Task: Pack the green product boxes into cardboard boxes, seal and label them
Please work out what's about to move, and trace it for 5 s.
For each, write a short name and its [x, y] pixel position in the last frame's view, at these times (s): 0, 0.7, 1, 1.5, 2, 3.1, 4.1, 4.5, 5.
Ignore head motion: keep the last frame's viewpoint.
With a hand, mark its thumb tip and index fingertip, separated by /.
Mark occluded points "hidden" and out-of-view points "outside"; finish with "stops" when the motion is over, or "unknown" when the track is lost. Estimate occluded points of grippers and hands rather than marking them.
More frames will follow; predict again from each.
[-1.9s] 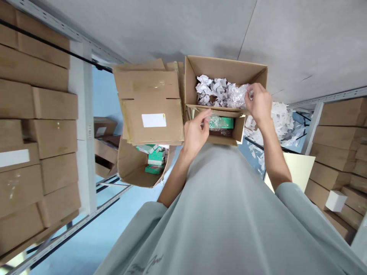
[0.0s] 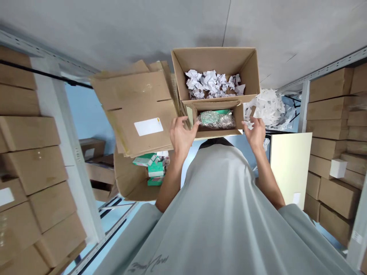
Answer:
small cardboard shipping box: [217, 120] [266, 146] [291, 169] [296, 178] [299, 177] [293, 175] [292, 171] stops
orange and blue tape dispenser: hidden hidden outside outside outside outside outside outside [348, 197]
left hand: [196, 123]/[190, 120] [255, 138]/[255, 140] [289, 158]/[288, 159] [289, 186]/[299, 179] [300, 170]/[315, 167] [297, 168]/[294, 169] outside outside/[362, 191] [338, 193]/[339, 193]
right hand: [244, 122]/[247, 118] [278, 163]/[273, 164] [299, 187]/[293, 185] [292, 189]/[294, 185] [300, 187]/[311, 193] [299, 187]/[294, 184] outside outside [346, 199]/[335, 188]

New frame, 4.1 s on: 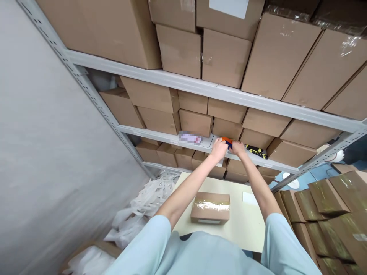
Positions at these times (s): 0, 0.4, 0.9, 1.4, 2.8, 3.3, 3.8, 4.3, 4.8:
orange and blue tape dispenser: [228, 143] [227, 144] [221, 179] [219, 193] [216, 199] [213, 199] [214, 199] [240, 200] [251, 205]
left hand: [225, 148]/[227, 150] [223, 158]/[224, 159] [215, 191]/[216, 188] [208, 189]/[207, 181] [190, 202]/[190, 203] [197, 201]/[197, 207] [212, 226]/[207, 191] [212, 222]/[207, 192] [213, 226]/[208, 193]
right hand: [231, 147]/[233, 144] [230, 149]/[232, 146] [217, 189]/[215, 187] [217, 206]/[217, 201] [216, 203]/[225, 206] [211, 201]/[222, 205] [211, 201]/[223, 206] [240, 204]/[248, 207] [248, 211]/[255, 212]

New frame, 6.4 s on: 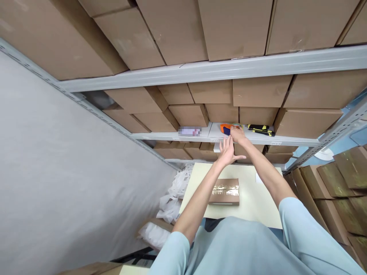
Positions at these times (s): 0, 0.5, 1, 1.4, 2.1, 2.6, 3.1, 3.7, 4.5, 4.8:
small cardboard shipping box: [225, 192] [225, 192] [226, 190] [225, 190] [219, 182] [215, 186] stops
orange and blue tape dispenser: [228, 129] [232, 128] [232, 128] [232, 128] [232, 128] [232, 128] [228, 127] [232, 162] [248, 195] [252, 200]
left hand: [246, 156]/[233, 135] [211, 192]/[203, 186] [220, 191]/[211, 193] [211, 191]/[209, 190] [203, 192]/[206, 191] [199, 190]/[204, 185] [211, 143]/[216, 137] [226, 179]/[226, 175] [238, 194]/[237, 187] [236, 202]/[234, 199]
right hand: [231, 134]/[231, 129] [241, 177]/[244, 167] [233, 187]/[241, 183] [239, 188]/[244, 185] [234, 198]/[236, 198] [238, 199]/[238, 194] [228, 132]/[231, 127] [228, 169]/[228, 164] [249, 211]/[246, 203] [254, 214]/[251, 208]

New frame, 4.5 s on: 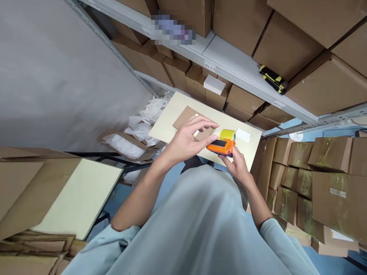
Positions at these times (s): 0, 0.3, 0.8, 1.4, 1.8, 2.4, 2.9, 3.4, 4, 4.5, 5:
small cardboard shipping box: [192, 124] [192, 124] [192, 124] [192, 124] [194, 122] [203, 125] [203, 127] [204, 129] stops
orange and blue tape dispenser: [223, 143] [226, 148] [222, 160] [217, 151] [216, 154] [230, 165] [226, 134] [205, 148] [232, 163] [232, 136] [231, 140]
left hand: [217, 136]/[218, 128] [210, 143]/[208, 140] [194, 151]/[194, 153] [191, 137]/[190, 138] [204, 132]/[195, 129] [200, 136]/[194, 129] unknown
right hand: [219, 156]/[219, 148] [222, 159]/[221, 154] [218, 165]/[223, 165] [213, 155]/[216, 153] [212, 158]/[215, 157] [225, 168]/[229, 168] [225, 140]/[227, 137] [207, 153]/[205, 150] [230, 167]/[231, 165] [231, 140]/[233, 138] [233, 145]/[232, 143]

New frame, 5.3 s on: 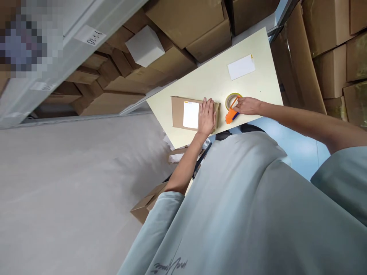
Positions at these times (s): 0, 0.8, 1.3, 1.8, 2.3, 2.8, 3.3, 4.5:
small cardboard shipping box: [195, 115] [196, 117] [190, 115] [186, 129] [185, 118] [197, 112] [191, 114] [168, 110]
orange and blue tape dispenser: [233, 108] [227, 88] [225, 70] outside outside stops
left hand: [218, 110]/[216, 100] [220, 114]/[216, 101] [221, 114]/[216, 100] outside [203, 110]/[194, 98] [211, 118]/[208, 109] [211, 117]/[208, 108] [173, 105]/[175, 105]
right hand: [239, 107]/[236, 109] [226, 96]/[232, 92] [228, 77]/[235, 72] outside [175, 31]/[172, 3] [213, 119]/[212, 119] [212, 99]/[217, 98] [197, 97]/[210, 95]

